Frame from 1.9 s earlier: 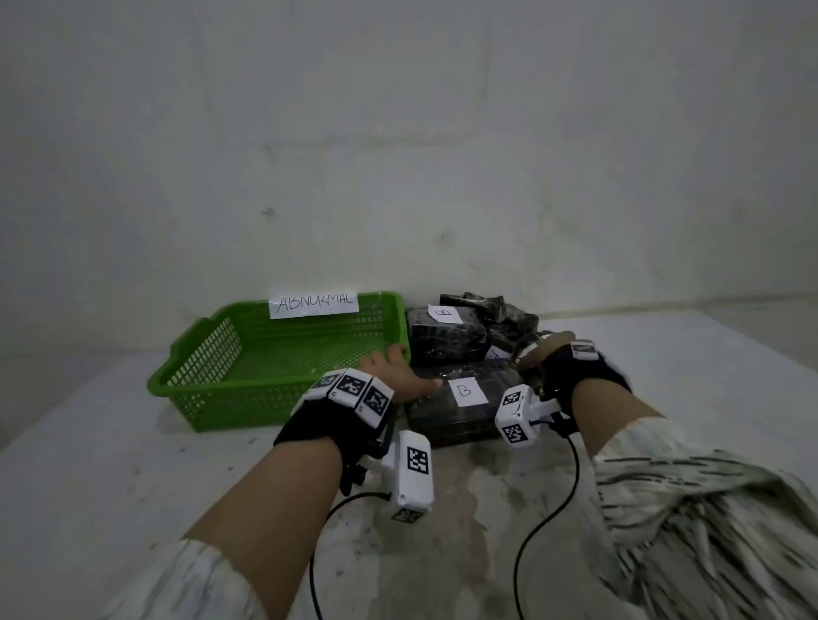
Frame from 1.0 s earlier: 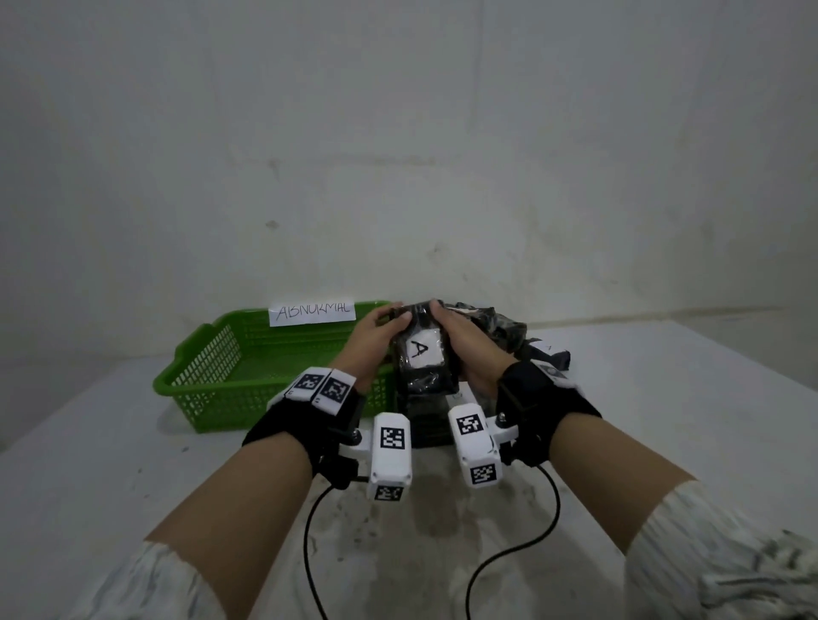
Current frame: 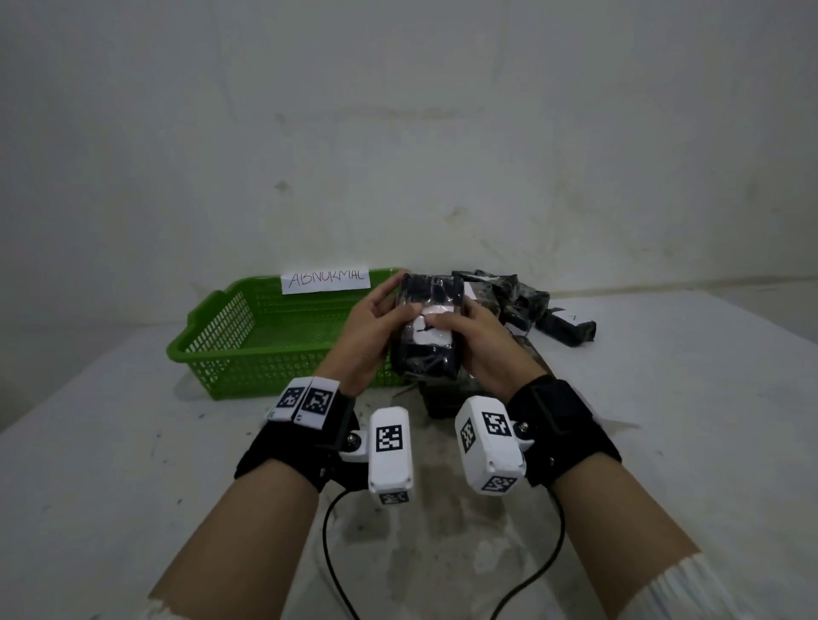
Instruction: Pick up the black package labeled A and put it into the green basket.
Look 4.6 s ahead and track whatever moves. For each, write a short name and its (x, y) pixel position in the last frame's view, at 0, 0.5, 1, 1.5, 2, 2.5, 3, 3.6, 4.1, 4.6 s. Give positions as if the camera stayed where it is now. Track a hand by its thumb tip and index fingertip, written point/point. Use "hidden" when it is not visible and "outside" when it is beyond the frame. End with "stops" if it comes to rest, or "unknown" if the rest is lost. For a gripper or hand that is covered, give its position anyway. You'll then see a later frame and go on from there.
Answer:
black package labeled A: (429, 327) (433, 320) (442, 300) (435, 292) (406, 306) (430, 332) (435, 327) (434, 323) (431, 311) (428, 306)
left hand: (420, 311)/(409, 275) (424, 320)/(405, 278) (434, 320)/(413, 272) (424, 317)/(397, 260) (411, 288)/(396, 275) (420, 297)/(417, 284) (417, 294)/(410, 279) (415, 300)/(409, 282) (418, 322)/(410, 277) (417, 327)/(402, 274)
right hand: (426, 316)/(420, 296) (433, 339)/(431, 295) (435, 331)/(444, 278) (444, 299)/(451, 257) (436, 324)/(420, 288) (444, 281)/(431, 278) (440, 287)/(432, 285) (425, 309)/(428, 285) (428, 317)/(432, 276) (426, 338)/(431, 267)

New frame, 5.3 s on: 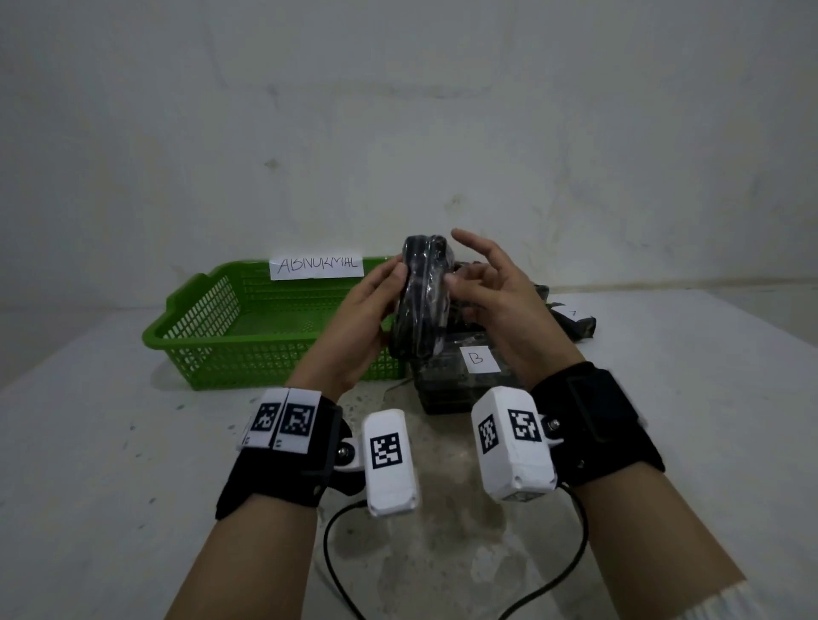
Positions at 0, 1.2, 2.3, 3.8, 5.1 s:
black package labeled A: (421, 297) (429, 301) (439, 290) (421, 283) (343, 267)
left hand: (406, 268)/(420, 258) (423, 294)/(416, 250) (442, 270)/(440, 267) (419, 263)/(437, 263) (267, 262)/(263, 265)
right hand: (442, 275)/(444, 233) (424, 309)/(429, 246) (455, 260)/(454, 227) (423, 304)/(404, 259) (360, 255)/(361, 266)

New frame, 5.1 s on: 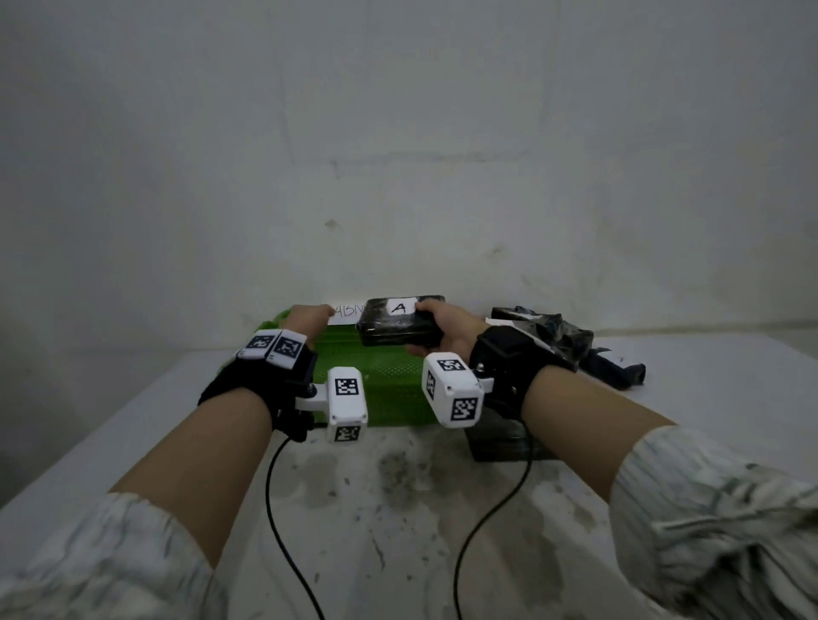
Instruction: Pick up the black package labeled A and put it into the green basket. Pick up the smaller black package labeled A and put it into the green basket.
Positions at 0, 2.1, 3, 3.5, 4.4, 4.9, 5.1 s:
black package labeled A: (400, 321) hidden (339, 356) stops
smaller black package labeled A: hidden hidden (577, 342) (595, 306) (504, 319) (493, 322) (493, 325)
left hand: (330, 314)/(325, 315) (381, 318)/(375, 321) (482, 374)/(461, 366) (540, 308)/(517, 311) (486, 300)/(481, 292) (480, 316)/(472, 303) (478, 323)/(469, 304)
right hand: (413, 307)/(414, 318) (393, 311)/(404, 312) (572, 348)/(591, 336) (582, 291)/(599, 272) (504, 287)/(483, 295) (490, 316)/(476, 302) (483, 332)/(473, 311)

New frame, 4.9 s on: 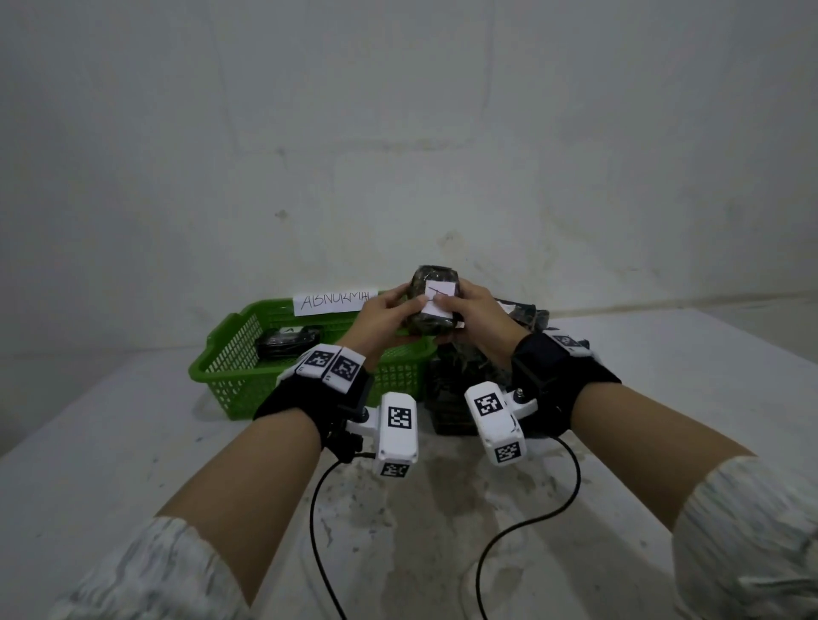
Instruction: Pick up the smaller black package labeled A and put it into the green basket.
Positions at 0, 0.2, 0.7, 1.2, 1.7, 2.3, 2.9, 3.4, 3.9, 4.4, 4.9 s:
left hand: (425, 297)/(420, 286) (424, 304)/(417, 287) (401, 275)/(406, 275) (419, 297)/(426, 291) (423, 297)/(425, 282) (427, 308)/(422, 283) (401, 278)/(424, 287) (410, 294)/(417, 281) (411, 289)/(394, 272) (415, 301)/(402, 283) (431, 285)/(426, 277)
right hand: (434, 297)/(422, 284) (428, 311)/(419, 292) (441, 291)/(431, 267) (436, 284)/(421, 287) (437, 295)/(428, 282) (430, 318)/(430, 278) (435, 305)/(427, 282) (437, 286)/(424, 289) (423, 303)/(414, 283) (415, 314)/(420, 283) (434, 284)/(437, 277)

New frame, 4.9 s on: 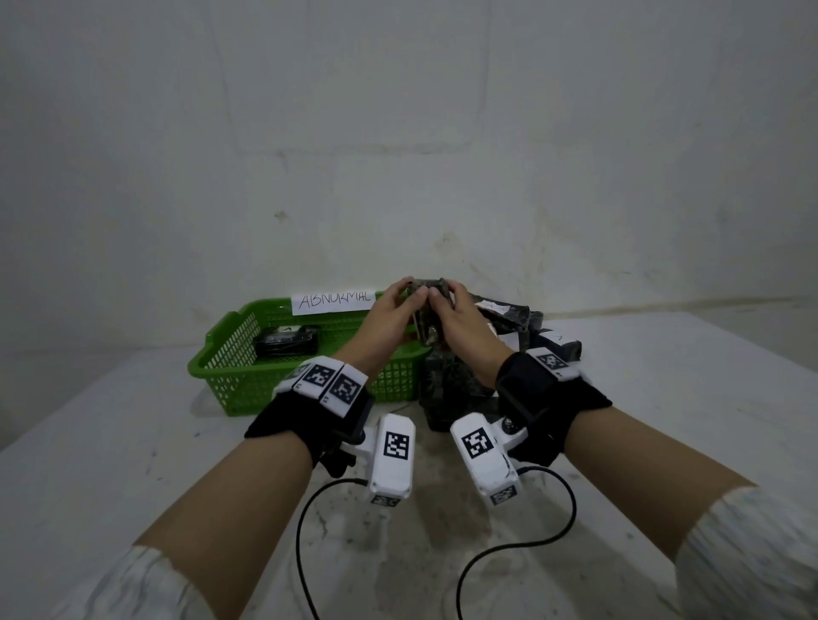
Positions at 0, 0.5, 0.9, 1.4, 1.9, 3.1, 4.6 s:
smaller black package labeled A: (427, 311) (428, 304) (412, 306) (420, 312) (423, 316) (420, 306) (392, 294)
left hand: (426, 285)/(421, 278) (422, 296)/(425, 279) (410, 303)/(400, 280) (401, 287)/(418, 296) (414, 304)/(425, 290) (406, 300)/(423, 304) (371, 279)/(379, 272)
right hand: (428, 284)/(433, 278) (434, 292)/(421, 279) (418, 302)/(423, 274) (420, 307)/(441, 278) (425, 287)/(425, 288) (417, 300)/(404, 295) (403, 280)/(399, 275)

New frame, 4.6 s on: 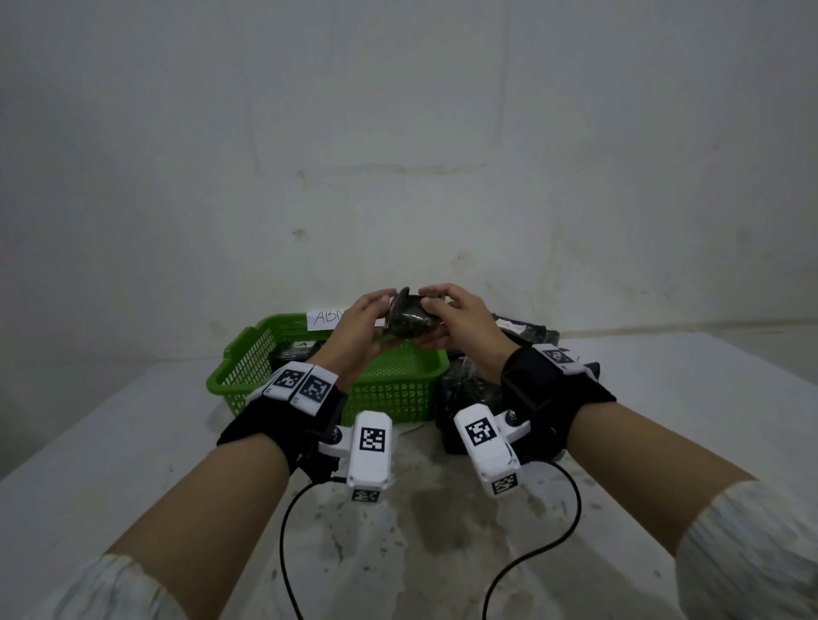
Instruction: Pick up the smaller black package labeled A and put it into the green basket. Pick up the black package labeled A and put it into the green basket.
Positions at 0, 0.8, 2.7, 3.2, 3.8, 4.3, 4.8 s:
smaller black package labeled A: (412, 314) (393, 314) hidden (353, 348) stops
black plastic-wrapped package: hidden hidden hidden hidden (457, 345) (457, 345) (483, 323)
left hand: (390, 299)/(397, 292) (373, 283)/(395, 304) (298, 325)/(295, 330) (332, 336)/(324, 341) (436, 372)/(417, 380) (441, 377)/(420, 384) (444, 375)/(420, 379)
right hand: (422, 300)/(418, 295) (380, 309)/(393, 301) unknown

